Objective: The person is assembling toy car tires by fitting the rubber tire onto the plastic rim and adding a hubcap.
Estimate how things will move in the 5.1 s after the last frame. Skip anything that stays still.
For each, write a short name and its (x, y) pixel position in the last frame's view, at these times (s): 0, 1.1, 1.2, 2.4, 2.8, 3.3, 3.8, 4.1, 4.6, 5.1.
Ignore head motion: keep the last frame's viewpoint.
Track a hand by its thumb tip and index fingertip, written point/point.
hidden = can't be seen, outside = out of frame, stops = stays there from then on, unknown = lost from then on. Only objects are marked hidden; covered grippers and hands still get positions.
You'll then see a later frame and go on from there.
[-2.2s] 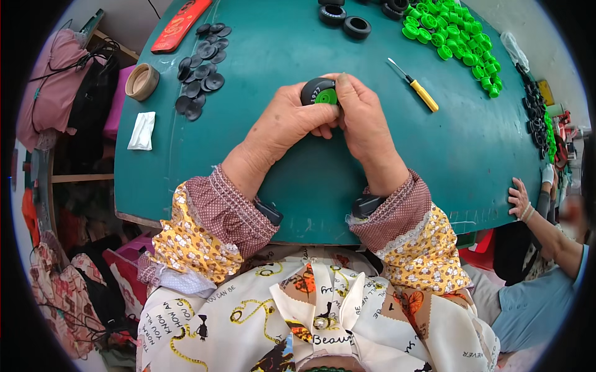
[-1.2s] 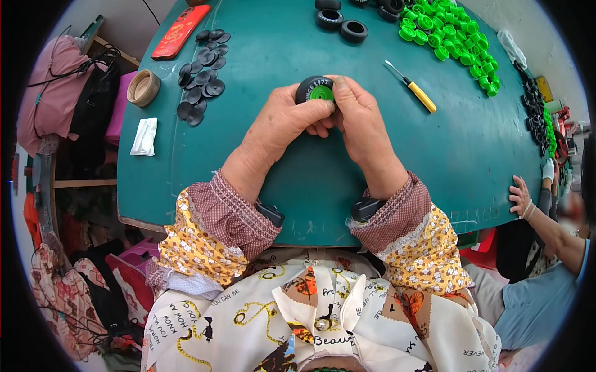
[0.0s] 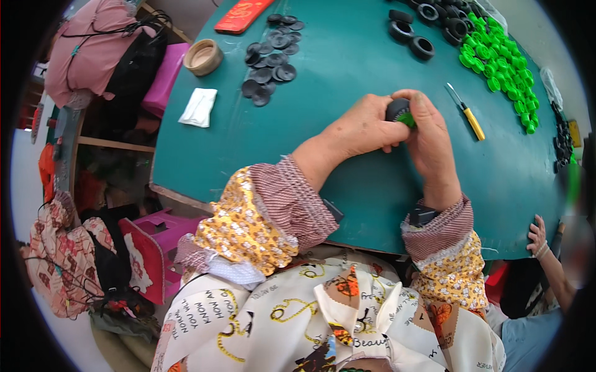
black toy wheel with green rim: (401, 114) (389, 114) (387, 114) (387, 101) (396, 109) (393, 104) stops
folded white tissue: (198, 108) (198, 108) (198, 108) (198, 108) (198, 108) (198, 98) (203, 101) (359, 99) (376, 108) (394, 104)
left hand: (407, 130)/(405, 130) (382, 130)/(384, 92) (380, 132)/(385, 93) (385, 113)/(375, 87) (394, 89)/(378, 107) (224, 87)/(215, 85) (205, 108)/(202, 104) (328, 86)/(334, 87) (350, 92)/(356, 95) (367, 93)/(375, 101)
right hand: (419, 92)/(394, 97) (405, 102)/(404, 94) (407, 104)/(407, 93) (395, 120)/(396, 97) (403, 96)/(393, 110) (390, 122)/(398, 96) (391, 110)/(408, 83) (372, 121)/(362, 99) (395, 108)/(380, 104) (411, 107)/(399, 98)

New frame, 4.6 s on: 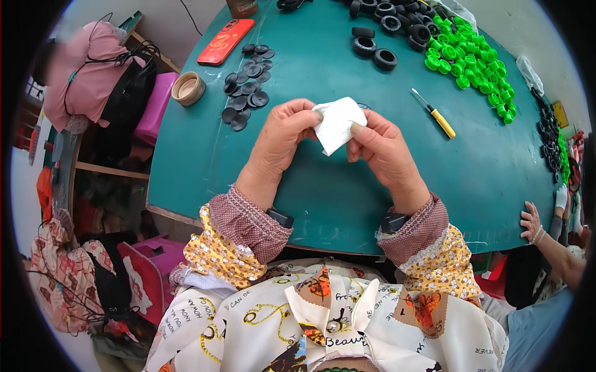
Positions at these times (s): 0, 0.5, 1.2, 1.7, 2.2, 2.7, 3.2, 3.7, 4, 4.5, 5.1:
folded white tissue: (338, 124) (349, 118) hidden hidden hidden hidden hidden hidden hidden hidden (538, 181)
left hand: (316, 112)/(322, 114) (330, 111)/(339, 117) (457, 219)/(457, 220) (459, 204)/(458, 204) (468, 222)/(470, 216) (445, 235)/(452, 227) (396, 250)/(406, 242) (424, 287)/(439, 284) (448, 301)/(464, 298) (425, 307)/(448, 294) (426, 265)/(445, 247)
right hand: (357, 122)/(344, 119) (365, 118)/(355, 112) (330, 149)/(319, 118) (466, 209)/(451, 182) (482, 208)/(462, 182) (535, 215)/(519, 203) (543, 211)/(533, 206) (556, 253)/(551, 243) unknown

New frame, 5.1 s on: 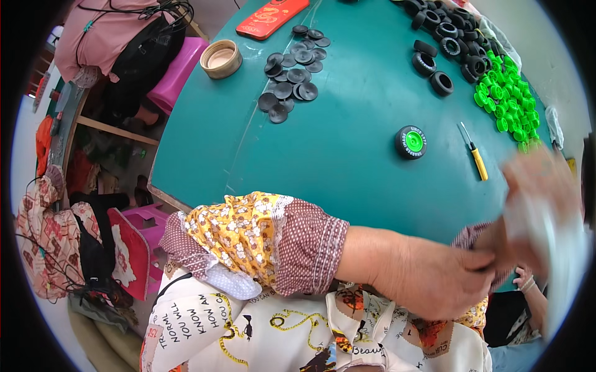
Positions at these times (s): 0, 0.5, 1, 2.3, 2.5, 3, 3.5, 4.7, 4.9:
folded white tissue: (555, 251) (374, 202) (235, 246) hidden hidden hidden hidden hidden hidden
left hand: (448, 305)/(467, 291) (364, 233)/(390, 218) (233, 241)/(236, 234) (227, 229)/(230, 227) (220, 240)/(223, 240) (153, 151)/(138, 143) (168, 149)/(156, 138) (163, 152)/(152, 142) (163, 157)/(153, 146)
right hand: (531, 188)/(526, 165) (375, 214)/(359, 209) (353, 230)/(338, 229) (364, 228)/(352, 225) (355, 236)/(345, 232) (347, 244)/(339, 239) (345, 244)/(337, 238) (352, 244)/(343, 237) (350, 243)/(340, 237)

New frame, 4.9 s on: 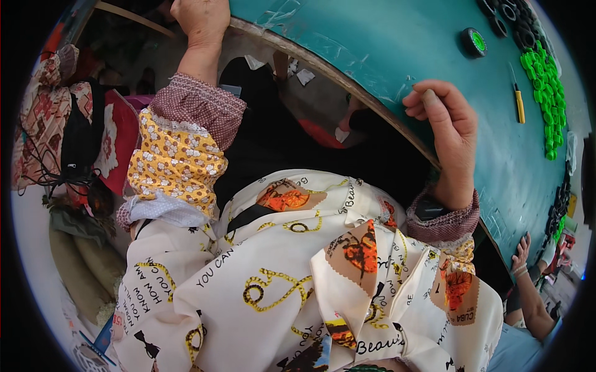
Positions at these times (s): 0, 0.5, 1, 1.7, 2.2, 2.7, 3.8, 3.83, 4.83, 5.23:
right hand: (426, 94)/(414, 87) (431, 95)/(418, 88) (492, 156)/(489, 146) (493, 205)/(497, 202) (490, 207)/(496, 204) (491, 203)/(495, 200) (481, 208)/(487, 204) (480, 208)/(486, 203) (511, 13)/(510, 10) unknown

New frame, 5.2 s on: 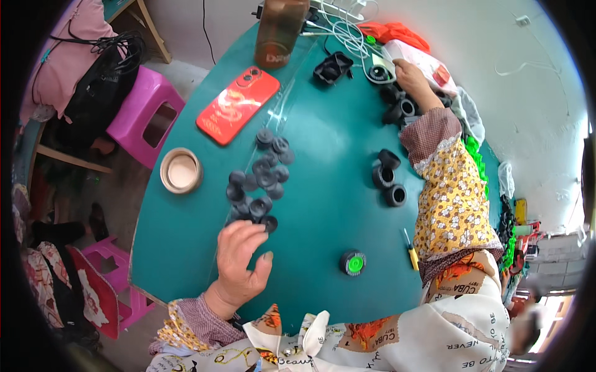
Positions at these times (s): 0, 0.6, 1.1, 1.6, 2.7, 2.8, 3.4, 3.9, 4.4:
loose white tissue sheet: hidden hidden (398, 69) (397, 67) (526, 268) (513, 275) (506, 284) hidden hidden
left hand: (267, 253)/(264, 236) (267, 265)/(261, 247) (265, 266)/(260, 249) (264, 263)/(260, 246) (257, 269)/(254, 254) (254, 281)/(249, 267) (261, 277)/(254, 266) (280, 286)/(276, 278) (294, 286)/(288, 278)
right hand: (398, 66)/(392, 61) (407, 77)/(409, 77) (410, 75)/(411, 76) (406, 72)/(407, 72) (524, 276)/(523, 274) (517, 284)/(516, 280) (510, 292)/(510, 288) (464, 276)/(464, 271) (451, 279)/(452, 275)

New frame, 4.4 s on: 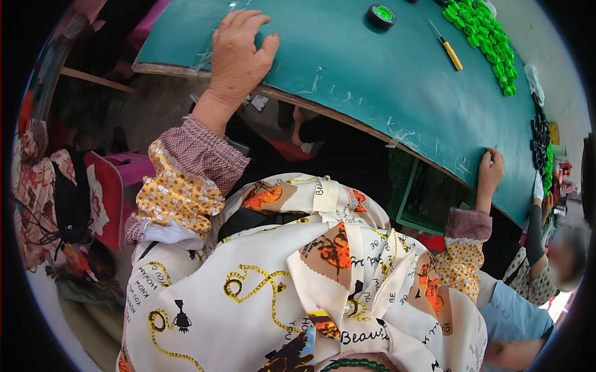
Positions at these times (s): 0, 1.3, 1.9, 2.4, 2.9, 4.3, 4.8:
black toy wheel with green rim: (381, 17) (381, 17) (381, 17) (381, 17) (381, 17) (366, 5) (368, 4)
left hand: (271, 40)/(263, 23) (282, 50)/(276, 31) (293, 45)/(283, 38) (260, 40)/(254, 18) (231, 45)/(230, 24) (363, 5)/(363, 5) (367, 8)/(366, 14)
right hand: (486, 157)/(486, 153) (491, 158)/(490, 155) (496, 164)/(498, 160) (488, 160)/(487, 156) (466, 164)/(470, 158) outside/(366, 3) outside/(365, 5)

